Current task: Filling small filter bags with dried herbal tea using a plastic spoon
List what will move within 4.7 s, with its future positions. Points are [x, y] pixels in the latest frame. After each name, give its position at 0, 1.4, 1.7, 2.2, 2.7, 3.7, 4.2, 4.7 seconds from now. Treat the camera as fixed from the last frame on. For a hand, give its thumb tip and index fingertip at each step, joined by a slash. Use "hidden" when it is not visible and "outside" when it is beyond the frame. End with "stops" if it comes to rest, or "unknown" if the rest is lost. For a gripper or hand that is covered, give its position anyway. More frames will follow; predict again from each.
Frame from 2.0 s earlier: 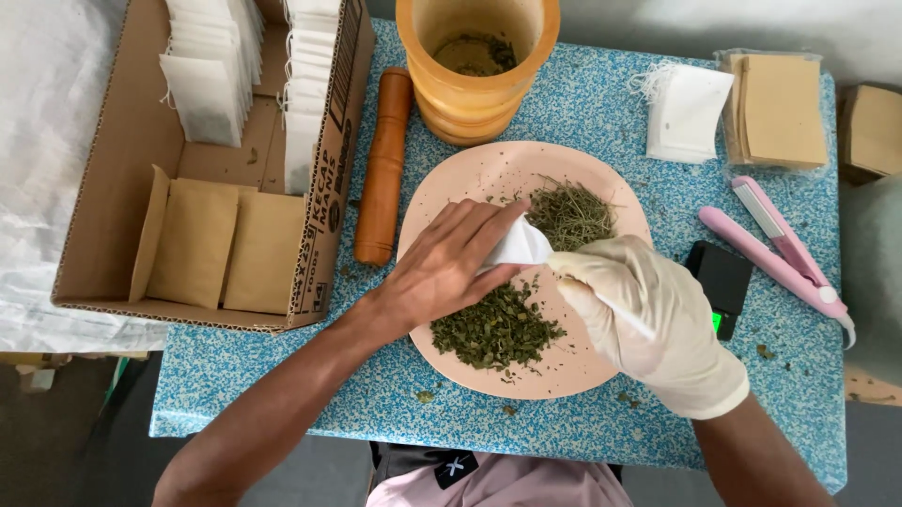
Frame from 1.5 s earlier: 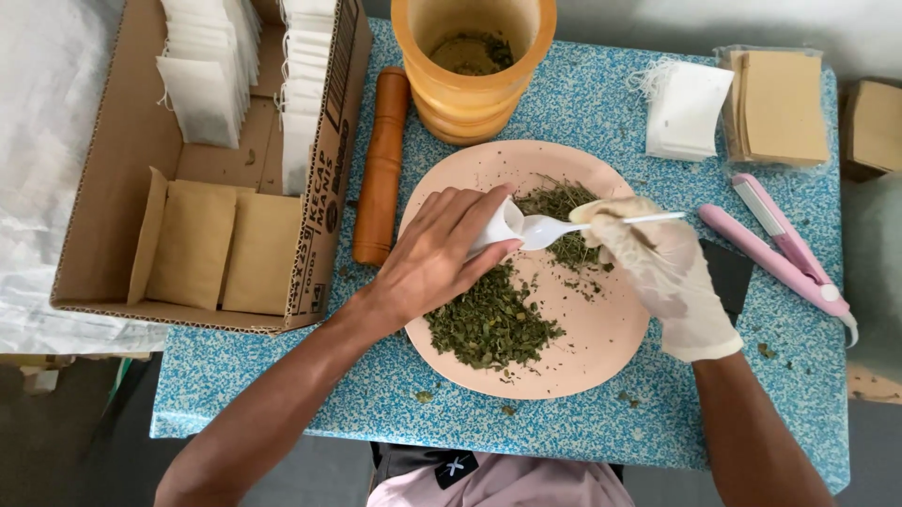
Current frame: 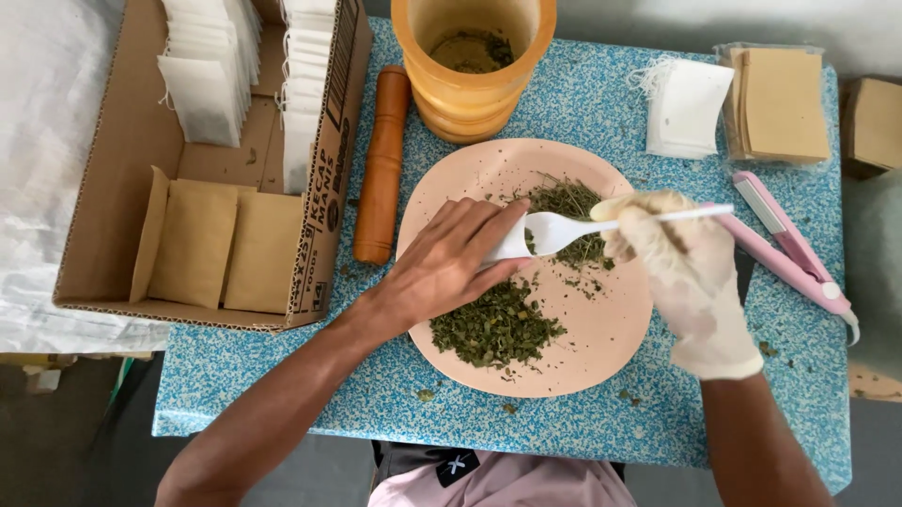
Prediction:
white plastic spoon: [620, 223] [581, 259] [576, 274] [622, 254] [601, 253] [554, 311] stops
white tea filter bag: [507, 239] [498, 228] [500, 229] [499, 230] [497, 232] [491, 223] [499, 231] [530, 241]
left hand: [524, 264]/[523, 203] [517, 247]/[518, 191] [517, 249]/[518, 193] [519, 253]/[514, 193] [520, 249]/[516, 193] [514, 238]/[509, 185] [520, 246]/[526, 199] [511, 238]/[524, 217]
right hand: [623, 219]/[601, 213] [593, 260]/[576, 245] [588, 270]/[565, 261] [648, 246]/[622, 243] [604, 278]/[609, 234] [556, 412]/[541, 314] [541, 302]/[540, 246] [524, 247]/[545, 229]

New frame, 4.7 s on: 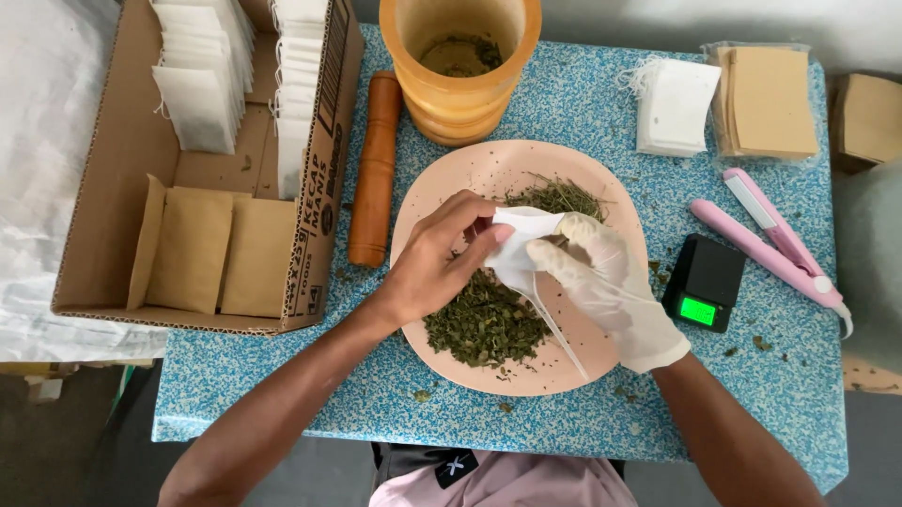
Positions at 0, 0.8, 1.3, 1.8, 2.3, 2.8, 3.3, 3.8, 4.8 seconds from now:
white tea filter bag: [521, 239] [540, 222] [535, 224] [532, 224] [536, 220] [533, 213] [529, 224] [524, 223] [530, 234]
left hand: [503, 237]/[515, 216] [509, 237]/[489, 180] [508, 236]/[499, 242] [511, 250]/[505, 251] [515, 252]/[511, 248] [517, 254]/[508, 253] [516, 256]/[508, 252] [512, 244]/[517, 241] [513, 243]/[504, 250]
right hand: [516, 246]/[537, 228] [507, 259]/[529, 231] [517, 255]/[536, 224] [509, 266]/[532, 226] [531, 272]/[523, 232] [521, 263]/[535, 237] [516, 254]/[533, 233] stops

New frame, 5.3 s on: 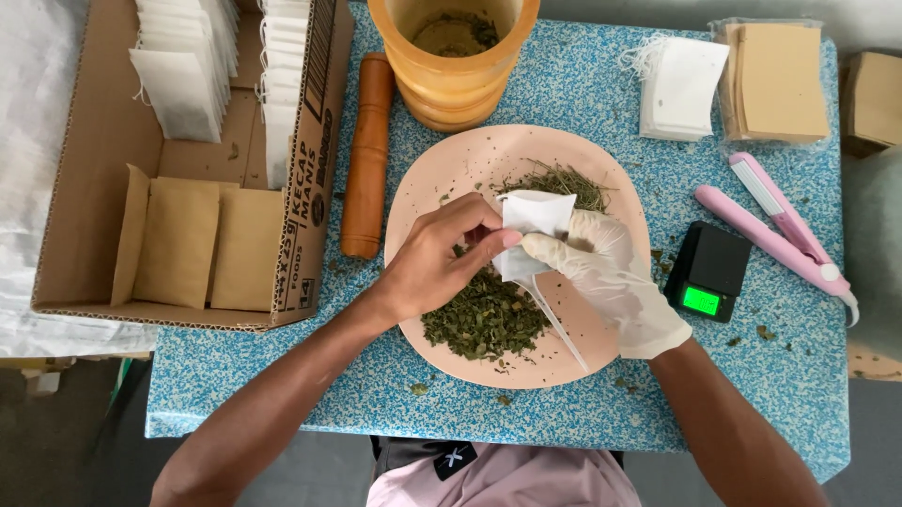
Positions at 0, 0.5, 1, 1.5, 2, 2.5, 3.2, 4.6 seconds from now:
white tea filter bag: [533, 228] [527, 224] [521, 239] [526, 246] [530, 241] [587, 243] [724, 244] [751, 237]
left hand: [513, 236]/[502, 245] [504, 229]/[497, 241] [490, 207]/[496, 206] [494, 212]/[498, 222] [493, 211]/[504, 204] [548, 236]/[560, 225] [601, 228]/[609, 195] [620, 229]/[638, 190]
right hand: [505, 245]/[525, 215] [520, 251]/[536, 225] [522, 253]/[527, 236] [507, 256]/[525, 222] [522, 248]/[541, 213] [599, 211]/[612, 192] [799, 220]/[848, 200] [801, 223]/[826, 202]

